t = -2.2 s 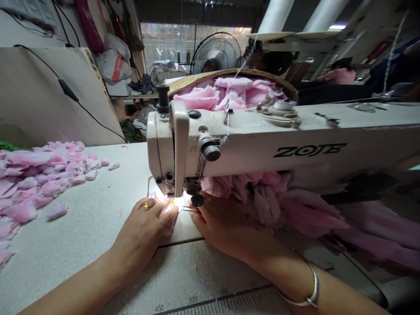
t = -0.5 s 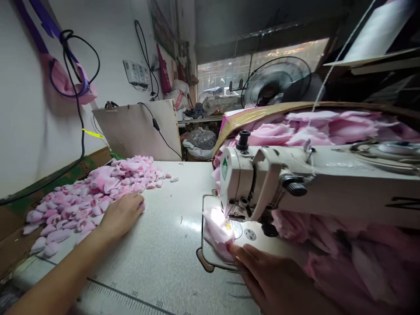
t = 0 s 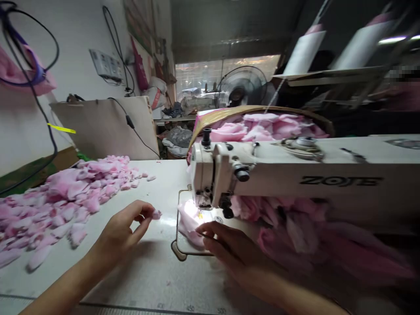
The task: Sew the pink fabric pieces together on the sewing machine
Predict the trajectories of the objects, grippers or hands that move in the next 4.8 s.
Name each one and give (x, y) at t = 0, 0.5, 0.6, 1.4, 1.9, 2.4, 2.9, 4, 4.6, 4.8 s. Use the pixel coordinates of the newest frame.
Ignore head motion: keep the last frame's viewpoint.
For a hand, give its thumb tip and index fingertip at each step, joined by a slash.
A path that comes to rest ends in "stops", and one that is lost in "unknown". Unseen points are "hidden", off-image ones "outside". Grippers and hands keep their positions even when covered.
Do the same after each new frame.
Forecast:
pink fabric piece: (190, 224) (197, 218) (197, 218) (197, 218) (197, 218) (202, 230) (200, 229) (199, 232) (199, 229) (199, 227)
small pink fabric petal: (156, 214) (205, 233) (204, 235) (195, 223) (196, 226) (208, 224) (205, 225) stops
metal tweezers: (212, 245) (218, 230) (218, 232) (213, 230) (215, 233) (223, 223) (219, 224) (211, 226) stops
left hand: (150, 217)/(154, 213) (196, 242)/(206, 244) (200, 239)/(205, 236) (199, 221)/(197, 220) (199, 226)/(199, 224) (202, 230)/(197, 231) (198, 227)/(195, 228) (195, 226)/(198, 227) (200, 237)/(205, 228) (201, 237)/(205, 227)
right hand: (207, 239)/(197, 237) (208, 241)/(208, 244) (208, 241)/(209, 244) (211, 230)/(202, 226) (212, 231)/(208, 233) (228, 225)/(228, 229) (220, 225)/(225, 232) (216, 221)/(217, 220) (216, 223)/(214, 223) (219, 221)/(221, 225)

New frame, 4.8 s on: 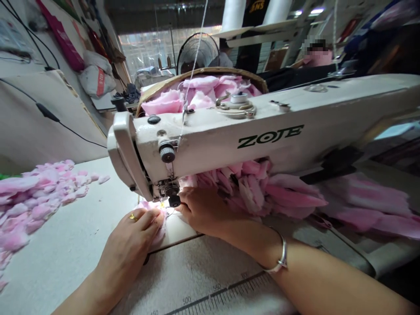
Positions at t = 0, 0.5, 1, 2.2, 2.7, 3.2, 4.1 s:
pink fabric piece: (157, 220) (154, 217) (154, 218) (153, 212) (157, 217) (157, 214) (148, 204)
left hand: (162, 230)/(166, 216) (162, 229)/(168, 217) (162, 227)/(169, 213) (163, 223)/(168, 213) (157, 215)/(159, 213) (163, 219)/(166, 217) (159, 219)/(168, 212)

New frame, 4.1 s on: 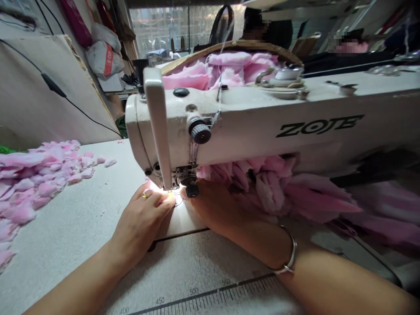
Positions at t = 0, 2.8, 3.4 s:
pink fabric piece: (157, 192) (158, 191) (162, 200)
metal tweezers: (181, 200) (181, 201) (213, 200)
left hand: (168, 208)/(177, 202) (165, 210)/(176, 205) (159, 189)/(160, 192)
right hand: (191, 194)/(189, 200) (193, 196)/(190, 200) (172, 210)/(168, 201)

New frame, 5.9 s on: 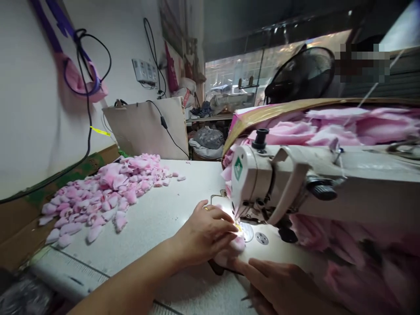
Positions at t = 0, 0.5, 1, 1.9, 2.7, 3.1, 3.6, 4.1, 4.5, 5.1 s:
pink fabric piece: (232, 244) (230, 227) (230, 227) (230, 227) (230, 227) (230, 227) (238, 238) (233, 237) (239, 238) (236, 234)
small pink fabric petal: hidden hidden (147, 183) (243, 245) (235, 238) (234, 240) (250, 245) (244, 243) stops
metal tweezers: hidden hidden hidden (276, 263) (254, 250) (252, 250) (268, 249) (261, 250) (257, 246) (254, 245)
left hand: (237, 235)/(239, 236) (149, 180)/(146, 178) (153, 185)/(148, 186) (229, 239)/(242, 231) (238, 239)/(234, 232) (237, 242)/(234, 234) (236, 242)/(240, 238) (233, 234)/(231, 235) (242, 241)/(238, 240) (246, 245)/(250, 245)

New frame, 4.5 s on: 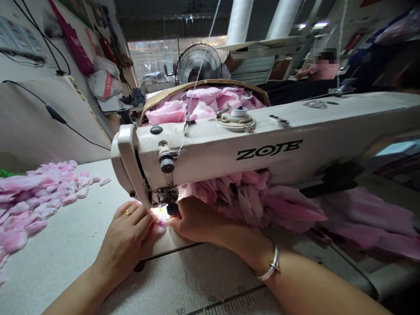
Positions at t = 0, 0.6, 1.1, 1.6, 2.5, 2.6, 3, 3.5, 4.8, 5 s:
pink fabric piece: (158, 220) (154, 219) (152, 218) (147, 214) (146, 211) (148, 212) (150, 214) (148, 212) (145, 208) (146, 208)
left hand: (157, 223)/(156, 224) (160, 225)/(165, 223) (157, 227)/(166, 221) (154, 227)/(166, 221) (154, 223)/(162, 220) stops
right hand: (175, 221)/(181, 227) (172, 219)/(174, 224) (176, 218)/(181, 223) (175, 218)/(179, 226) (175, 216)/(177, 219) (176, 216)/(178, 216) (175, 220)/(181, 224) (172, 216)/(181, 219) (177, 210)/(177, 212) (179, 208)/(176, 211)

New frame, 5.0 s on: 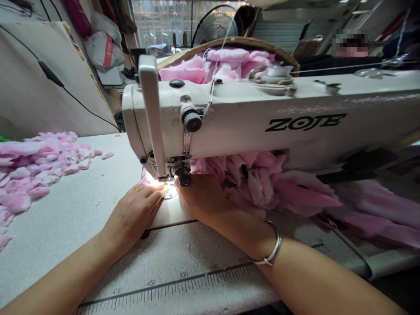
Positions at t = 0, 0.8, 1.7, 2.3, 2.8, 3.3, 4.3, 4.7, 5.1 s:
pink fabric piece: (152, 183) (156, 192) (158, 191) (158, 193) (157, 197) (157, 194) (154, 195) (155, 199) (162, 194)
metal tweezers: (174, 193) (173, 196) (169, 196) (161, 202) (161, 200) (162, 198) hidden hidden (160, 240)
left hand: (162, 199)/(168, 195) (151, 190)/(155, 188) (152, 191)/(153, 189) (157, 193)/(153, 200) (152, 194)/(158, 189) (153, 202)/(161, 187) (148, 197)/(158, 198) (151, 194)/(155, 199) (158, 206)/(165, 205)
right hand: (186, 185)/(182, 188) (188, 190)/(187, 194) (180, 194)/(180, 196) (169, 204)/(172, 196) (169, 202)/(170, 199) (177, 197)/(171, 194) unknown

